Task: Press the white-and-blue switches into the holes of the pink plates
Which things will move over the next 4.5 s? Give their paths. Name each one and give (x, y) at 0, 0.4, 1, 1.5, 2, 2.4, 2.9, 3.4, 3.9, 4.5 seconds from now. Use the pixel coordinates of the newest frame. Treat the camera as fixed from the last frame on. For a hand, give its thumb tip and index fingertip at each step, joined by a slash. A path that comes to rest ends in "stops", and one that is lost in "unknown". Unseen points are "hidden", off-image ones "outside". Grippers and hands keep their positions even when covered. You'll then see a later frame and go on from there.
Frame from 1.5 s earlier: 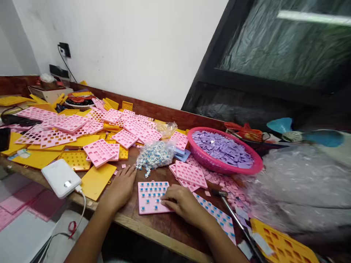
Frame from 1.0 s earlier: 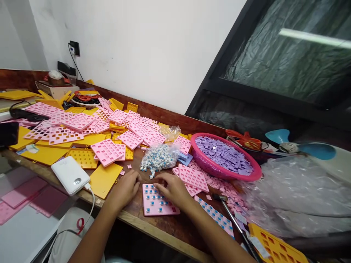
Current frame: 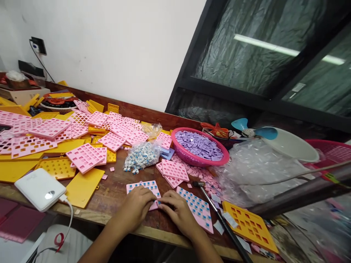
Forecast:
pink plate with square holes: (144, 195) (145, 195) (145, 195) (146, 195) (146, 197) (155, 226) (199, 207) stops
pink plate with square holes: (175, 169) (175, 169) (175, 169) (175, 169) (175, 169) (175, 169) (175, 169) (174, 171) (146, 203) (151, 203)
left hand: (153, 201)/(160, 203) (156, 201)/(160, 201) (157, 197)/(158, 201) (158, 198)/(158, 201) (142, 214)/(144, 183) (147, 247)/(159, 207) (160, 228)/(164, 196) (152, 218)/(154, 191) (119, 196)/(132, 177) (132, 191)/(138, 191)
right hand: (160, 204)/(155, 202) (161, 203)/(157, 204) (162, 203)/(157, 203) (165, 200)/(162, 200) (163, 202)/(162, 192) (155, 256)/(155, 200) (199, 225)/(195, 196) (171, 185)/(167, 160) (160, 223)/(131, 207) (149, 211)/(139, 185)

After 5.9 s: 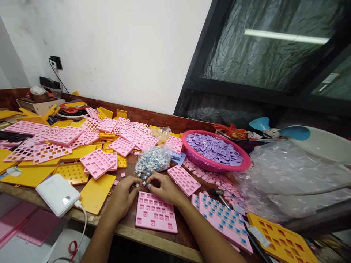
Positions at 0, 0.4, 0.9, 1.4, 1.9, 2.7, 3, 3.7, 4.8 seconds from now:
white-and-blue switch: (138, 185) (141, 185) (143, 196) hidden hidden hidden hidden hidden hidden
left hand: (138, 186)/(144, 182) (141, 187)/(147, 182) (144, 195)/(150, 194) (144, 195)/(147, 196) (144, 195)/(146, 197) (141, 194)/(144, 197) (141, 195)/(144, 199) (142, 176)/(145, 175) (141, 197)/(140, 201)
right hand: (150, 186)/(146, 184) (152, 195)/(147, 194) (146, 200)/(149, 195) (146, 200)/(149, 198) (148, 197)/(149, 200) (154, 186)/(150, 182) (153, 194)/(148, 194) (154, 194)/(152, 194) (147, 181)/(144, 178)

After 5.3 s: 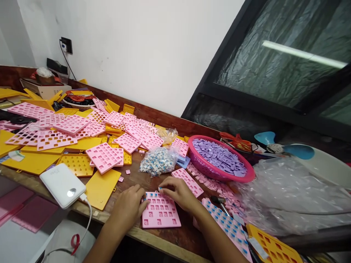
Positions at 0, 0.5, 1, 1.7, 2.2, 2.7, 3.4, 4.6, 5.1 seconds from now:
left hand: (147, 199)/(144, 200) (144, 199)/(145, 199) (146, 202)/(145, 203) (147, 193)/(144, 187) (139, 188)/(141, 177) (140, 192)/(146, 178) (136, 189)/(142, 180) (153, 198)/(154, 201) (151, 198)/(153, 200)
right hand: (159, 188)/(157, 189) (161, 196)/(158, 197) unknown

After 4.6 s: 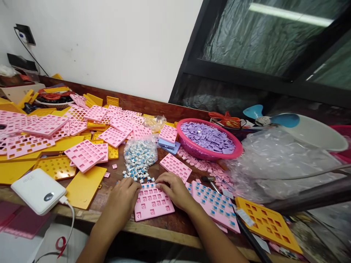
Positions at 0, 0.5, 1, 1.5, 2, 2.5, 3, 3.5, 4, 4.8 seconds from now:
pink plate with square holes: (153, 201) (147, 202) (146, 202) (146, 203) (148, 203) (147, 200) (143, 201) (145, 201) (145, 202) (143, 204)
left hand: (139, 189)/(141, 191) (136, 189)/(138, 190) (137, 191)/(139, 193) (136, 190)/(138, 195) (137, 192)/(138, 194) (121, 188)/(125, 183) (120, 185)/(121, 184) (138, 191)/(144, 193) (138, 192)/(143, 194) (137, 194)/(139, 199)
right hand: (158, 184)/(154, 185) (155, 185)/(151, 184) (153, 180)/(150, 179) (160, 179)/(155, 177) (159, 189)/(156, 190) (154, 187)/(160, 187) (157, 186)/(158, 191) (156, 186)/(156, 189) (161, 178)/(157, 179) (145, 202)/(149, 199)

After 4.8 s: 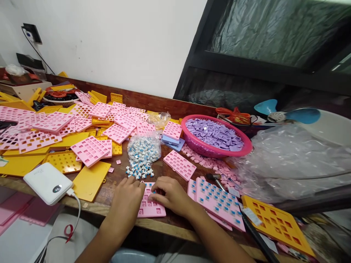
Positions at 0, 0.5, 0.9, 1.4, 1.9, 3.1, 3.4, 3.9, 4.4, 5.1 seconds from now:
pink plate with square holes: (146, 199) (146, 199) (146, 198) (147, 197) (147, 197) (151, 195) stops
left hand: (140, 190)/(142, 194) (137, 187)/(140, 190) (137, 188)/(140, 192) (126, 178)/(133, 175) (127, 181)/(133, 178) (138, 196)/(140, 197) (141, 196)/(140, 193) (139, 190)/(140, 194) (134, 182)/(137, 178) (127, 176)/(132, 172)
right hand: (148, 198)/(152, 195) (157, 190)/(157, 192) (156, 191)/(158, 193) (160, 177)/(153, 176) (161, 174)/(156, 173) (157, 189)/(152, 188) (159, 187)/(153, 188) (156, 187)/(153, 189) (154, 186)/(153, 189) (155, 173)/(154, 172)

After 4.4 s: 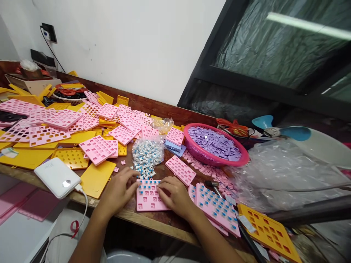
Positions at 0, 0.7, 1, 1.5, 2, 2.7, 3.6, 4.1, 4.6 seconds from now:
white-and-blue switch: hidden (157, 174) (160, 180) (165, 186) hidden hidden hidden hidden hidden
left hand: (140, 183)/(143, 179) (133, 177)/(137, 173) (134, 178)/(136, 178) (151, 195)/(155, 194) (149, 193)/(148, 192) (148, 191)/(146, 193) (132, 177)/(138, 173) (134, 179)/(137, 178) (142, 195)/(149, 196)
right hand: (159, 188)/(157, 190) (159, 176)/(158, 175) (160, 182)/(160, 180) (165, 189)/(164, 184) (163, 191)/(163, 190) (163, 189)/(162, 191) (150, 179)/(148, 177) (154, 177)/(152, 175) (157, 193)/(153, 191)

